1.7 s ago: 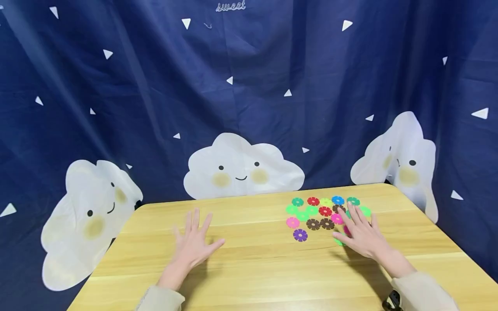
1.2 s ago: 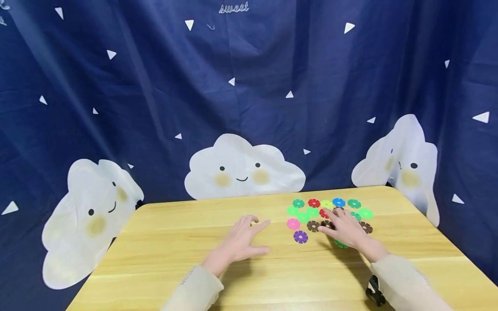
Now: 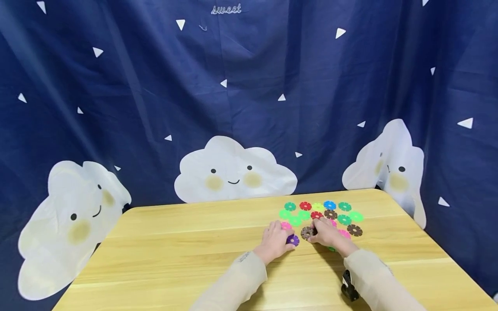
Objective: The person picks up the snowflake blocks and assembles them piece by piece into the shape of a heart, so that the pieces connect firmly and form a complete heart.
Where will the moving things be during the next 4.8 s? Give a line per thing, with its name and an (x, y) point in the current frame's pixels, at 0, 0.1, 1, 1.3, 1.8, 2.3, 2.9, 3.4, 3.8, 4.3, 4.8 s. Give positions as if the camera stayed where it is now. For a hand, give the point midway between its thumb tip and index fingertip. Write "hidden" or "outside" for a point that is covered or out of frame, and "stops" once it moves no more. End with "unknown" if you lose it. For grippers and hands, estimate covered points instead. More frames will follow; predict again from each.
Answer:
purple snowflake block: (293, 240) (293, 241) (290, 242) (290, 231) (289, 231) (290, 229) (292, 226) (288, 223) (285, 224) (286, 228) (287, 231)
brown snowflake block: (307, 233) (308, 233) (310, 234) (308, 230) (307, 230) (306, 230) (302, 228) (301, 224) (298, 228) (299, 235) (299, 243)
left hand: (294, 242) (294, 243) (291, 243) (292, 231) (291, 227) (292, 226) (294, 223) (290, 220) (287, 222) (289, 225) (290, 229)
right hand: (311, 238) (311, 238) (313, 236) (311, 231) (307, 231) (304, 230) (303, 231) (301, 227) (313, 226) (331, 244) (332, 240)

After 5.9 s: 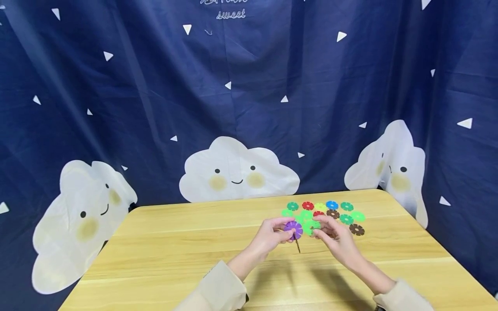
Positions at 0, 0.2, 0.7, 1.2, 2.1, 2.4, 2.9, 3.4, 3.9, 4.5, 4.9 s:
purple snowflake block: (293, 231) (295, 231) (295, 232) (297, 228) (290, 216) (297, 218) (289, 223) (290, 226) (294, 229) (281, 226) (286, 231)
brown snowflake block: (298, 245) (299, 246) (299, 248) (300, 245) (305, 222) (310, 215) (303, 219) (302, 220) (302, 221) (295, 219) (295, 221)
light green snowflake block: (311, 227) (310, 227) (308, 228) (307, 226) (293, 205) (295, 205) hidden hidden hidden hidden hidden
left hand: (295, 227) (296, 227) (297, 228) (300, 224) (290, 216) (287, 213) (304, 219) (307, 222) (306, 223) (295, 218) (294, 220)
right hand: (314, 228) (312, 228) (311, 231) (311, 230) (305, 224) (312, 219) (307, 221) (306, 223) (306, 222) (329, 226) (340, 238)

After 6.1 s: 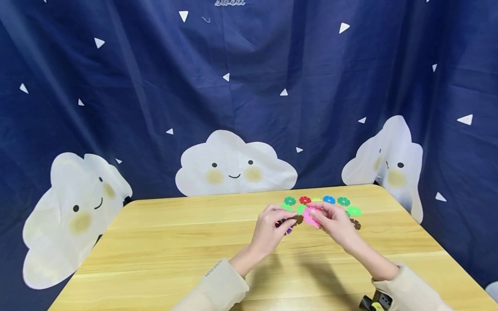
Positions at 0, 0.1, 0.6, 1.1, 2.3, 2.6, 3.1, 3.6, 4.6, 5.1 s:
purple snowflake block: (286, 229) (287, 230) hidden hidden (288, 241) (288, 244) (281, 242) (277, 243) (280, 239) (284, 243)
brown snowflake block: (295, 219) (295, 221) (296, 221) hidden (291, 229) (290, 232) (283, 232) (279, 233) (280, 227) (284, 230)
light green snowflake block: hidden hidden hidden hidden (279, 239) (279, 245) (274, 244) stops
pink snowflake block: (313, 217) (310, 218) (305, 220) (298, 220) (295, 218) (292, 221) (287, 221) (284, 222) (281, 216) (283, 218)
brown snowflake block: (318, 223) (318, 223) (318, 223) (318, 223) (318, 223) (318, 223) (318, 223) (316, 231) (300, 216) (300, 217)
left hand: (296, 219) (297, 219) (295, 218) (291, 218) (291, 212) (294, 216) (287, 218) (285, 219) (279, 211) (281, 212)
right hand: (307, 211) (305, 212) (301, 212) (295, 211) (299, 216) (298, 217) (313, 223) (318, 232) (303, 218) (301, 218)

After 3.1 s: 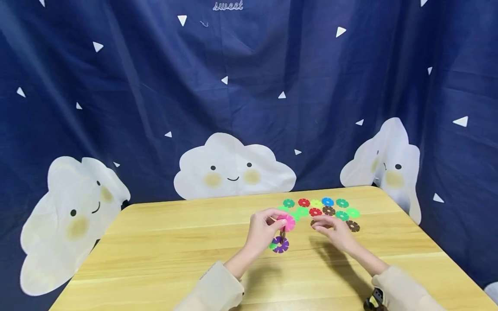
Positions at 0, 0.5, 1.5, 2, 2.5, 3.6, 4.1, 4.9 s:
brown snowflake block: (317, 225) (315, 232) (300, 219) (300, 219) (301, 221) (303, 218) (296, 221) (286, 222)
left hand: (286, 220) (284, 221) (278, 213) (280, 214) (283, 217) (287, 211) (297, 221) (290, 225)
right hand: (313, 225) (318, 234) (302, 219) (300, 220) (299, 223) (304, 222) (299, 225) (321, 230)

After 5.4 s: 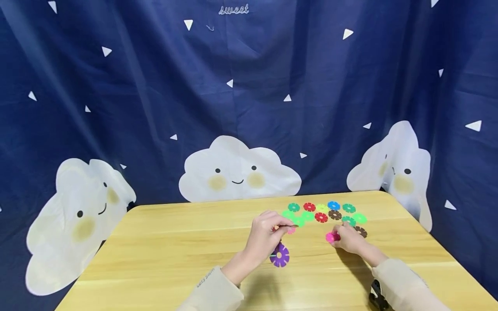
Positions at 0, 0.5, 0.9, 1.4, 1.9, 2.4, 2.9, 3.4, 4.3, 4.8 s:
pink snowflake block: hidden (273, 227) (273, 226) (278, 227) (282, 228) (287, 230) (287, 230) (284, 229) (278, 227) (275, 227)
pink snowflake block: (332, 237) (335, 238) (321, 222) (308, 220) (306, 220) (307, 217) (305, 218) (308, 215) (302, 220) (302, 218)
left hand: (293, 229) (289, 226) (290, 226) (292, 226) (292, 225) (289, 220) (288, 220) (286, 218) (288, 223) (292, 221)
right hand: (332, 243) (333, 240) (318, 223) (307, 216) (305, 216) (306, 213) (304, 214) (308, 212) (301, 217) (302, 215)

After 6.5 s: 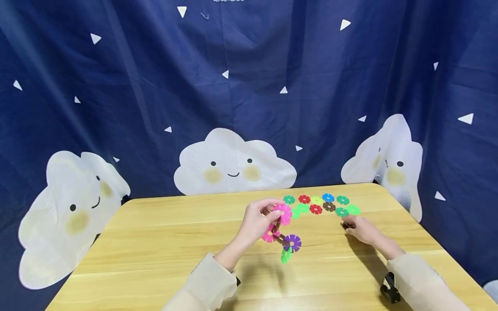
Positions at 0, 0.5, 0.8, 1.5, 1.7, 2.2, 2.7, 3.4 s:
purple snowflake block: (292, 244) (296, 245) (294, 245) (291, 240) (292, 239) (290, 238) (289, 236) (292, 233)
light green snowflake block: (286, 256) (289, 257) (288, 258) (283, 249) (283, 248) (282, 247) (281, 245) (283, 242)
brown snowflake block: (348, 226) (351, 227) (348, 224) (307, 216) (306, 216) (304, 215) (301, 214) (303, 210)
left hand: (281, 210) (285, 210) (285, 211) (290, 213) (292, 214) (289, 211) (289, 210) (292, 207)
right hand: (344, 227) (351, 230) (342, 222) (303, 212) (302, 213) (301, 213) (297, 213) (298, 208)

